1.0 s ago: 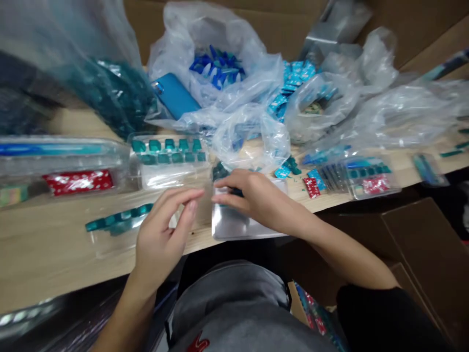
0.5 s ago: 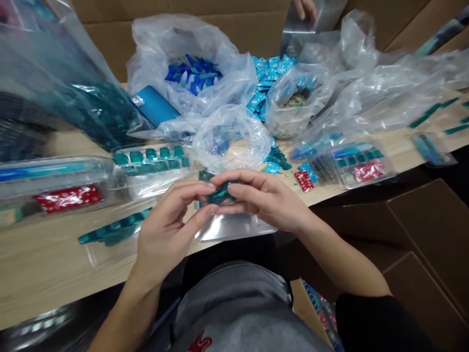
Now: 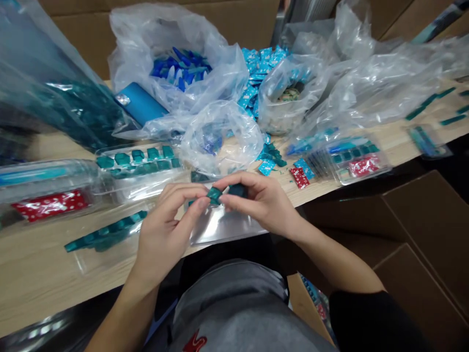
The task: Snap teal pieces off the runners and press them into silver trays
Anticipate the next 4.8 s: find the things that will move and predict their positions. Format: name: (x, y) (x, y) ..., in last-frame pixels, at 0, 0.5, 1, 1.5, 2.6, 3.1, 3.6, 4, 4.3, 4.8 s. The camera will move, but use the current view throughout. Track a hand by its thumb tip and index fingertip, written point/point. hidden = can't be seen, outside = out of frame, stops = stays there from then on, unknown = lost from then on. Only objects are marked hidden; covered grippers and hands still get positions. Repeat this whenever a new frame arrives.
teal square piece: hidden hidden hidden hidden (234, 138) (229, 156) (219, 170) (219, 179) (217, 195) (222, 192)
teal square piece: hidden hidden hidden hidden (201, 145) (187, 158) (183, 180) (184, 194) (187, 212) (184, 211)
left hand: (205, 199)/(211, 199) (172, 194)/(177, 191) (229, 153)/(230, 155) (245, 147)/(240, 143) (227, 146)/(223, 135) (216, 155)/(205, 137) (204, 170)/(208, 174) (220, 187)/(211, 185) (225, 207)/(220, 203) (215, 198)/(217, 198)
right hand: (217, 202)/(211, 191) (224, 202)/(212, 209) (208, 203)/(204, 201) (263, 165)/(258, 152) (240, 144)/(236, 145) (233, 162)/(235, 153) (227, 171)/(222, 168) (220, 190)/(219, 175) (220, 196)/(216, 180) (223, 199)/(217, 188)

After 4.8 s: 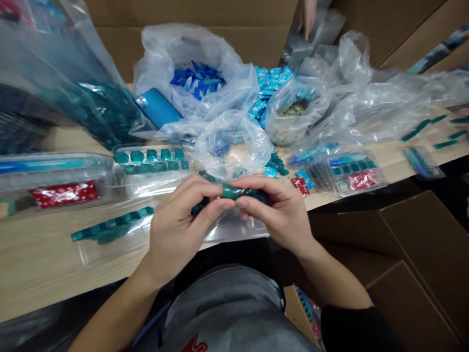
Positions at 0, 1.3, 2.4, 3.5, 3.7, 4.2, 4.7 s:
teal square piece: (231, 193) (220, 210) (231, 203) stops
teal square piece: hidden hidden (256, 200) (245, 202) stops
teal square piece: (199, 206) (194, 222) (174, 203) (201, 209) (220, 214) (277, 201) (258, 201)
left hand: (227, 197)/(228, 197) (214, 214)/(217, 207) (183, 203)/(178, 186) (198, 209)/(200, 199) (222, 212)/(219, 202) (196, 202)/(204, 196) (230, 236)/(230, 245)
right hand: (234, 198)/(230, 188) (226, 218)/(206, 204) (253, 203)/(248, 195) (242, 202)/(238, 198) (231, 218)/(219, 198) (275, 204)/(270, 199) (255, 207)/(250, 203)

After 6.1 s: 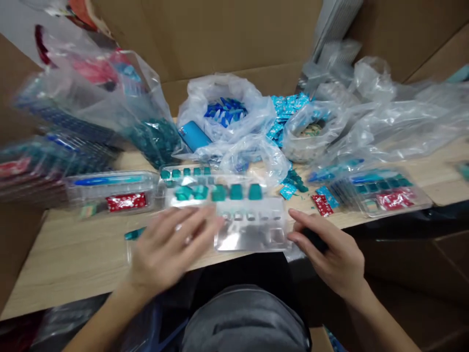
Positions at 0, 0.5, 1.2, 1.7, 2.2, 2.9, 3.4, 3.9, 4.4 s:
silver blister tray: (218, 207) (200, 191) (182, 175) stops
teal square piece: hidden (291, 214) (244, 215) (247, 220) (241, 242) (236, 251) (229, 215) (225, 215) (225, 215)
teal square piece: hidden hidden (267, 218) (272, 217) (256, 239) (259, 251) (245, 231) (232, 214) (232, 231)
right hand: (291, 230)/(284, 219) (287, 221)/(280, 201) (259, 223)/(250, 200) (250, 225)/(248, 211) (242, 242)/(239, 243) (241, 259)/(227, 241) (227, 218)/(226, 215) (234, 221)/(215, 197) (237, 242)/(216, 222)

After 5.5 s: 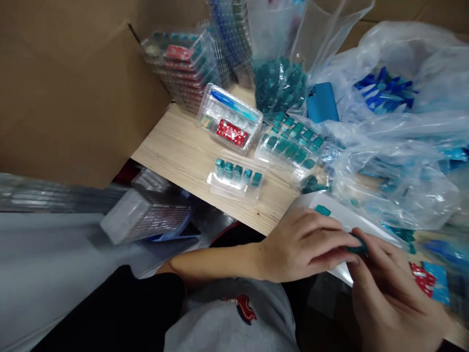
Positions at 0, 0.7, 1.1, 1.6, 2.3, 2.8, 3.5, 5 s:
teal square piece: (358, 248) (370, 243) (352, 237) (335, 231) stops
teal square piece: hidden hidden hidden hidden outside outside (381, 243) (388, 250)
teal square piece: hidden hidden hidden hidden outside outside hidden (364, 200)
left hand: (354, 256)/(361, 249) (316, 239)/(341, 240) (381, 189)/(383, 199) (362, 221)/(355, 215) outside outside (416, 169)/(419, 177) (334, 197)/(355, 191)

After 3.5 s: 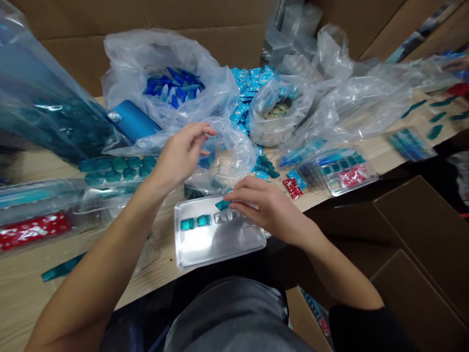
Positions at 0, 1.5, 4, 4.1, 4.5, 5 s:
teal square piece: (223, 205) (210, 219) (219, 217) stops
teal square piece: hidden (137, 216) (238, 205) (242, 203) (231, 215) (233, 216)
cluster of teal pieces on runner: hidden hidden hidden hidden (214, 157) (203, 155)
left hand: (206, 135)/(217, 137) (151, 215)/(146, 204) (228, 169)/(228, 172) (225, 168)/(228, 167) (214, 162)/(223, 159) (211, 158)/(202, 143)
right hand: (229, 201)/(223, 203) (210, 222)/(204, 219) (241, 208)/(231, 202) (244, 208)/(237, 203) (233, 220)/(234, 221) (212, 167)/(211, 151)

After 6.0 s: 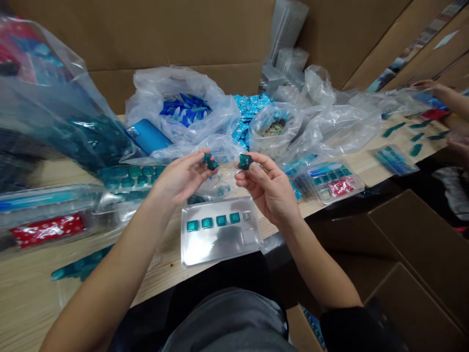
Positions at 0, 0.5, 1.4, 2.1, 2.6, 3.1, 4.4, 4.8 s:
teal square piece: (245, 161) (252, 187) (250, 213) (245, 216) (245, 213) (245, 213) (246, 214) (249, 210)
cluster of teal pieces on runner: (210, 161) (200, 166) (200, 182) (205, 182) (213, 184) (207, 185) (280, 212) (271, 255)
left hand: (203, 153)/(206, 150) (195, 162)/(204, 156) (197, 176)/(206, 170) (202, 191)/(211, 170) (216, 185)/(211, 172) (210, 191)/(209, 176) (213, 254)/(207, 266) (206, 251)/(206, 260)
right hand: (248, 162)/(249, 157) (255, 185)/(249, 189) (250, 214)/(245, 212) (244, 209)/(238, 205) (217, 185)/(210, 183) (262, 177)/(261, 174) (283, 213)/(281, 202) (275, 252)/(268, 239)

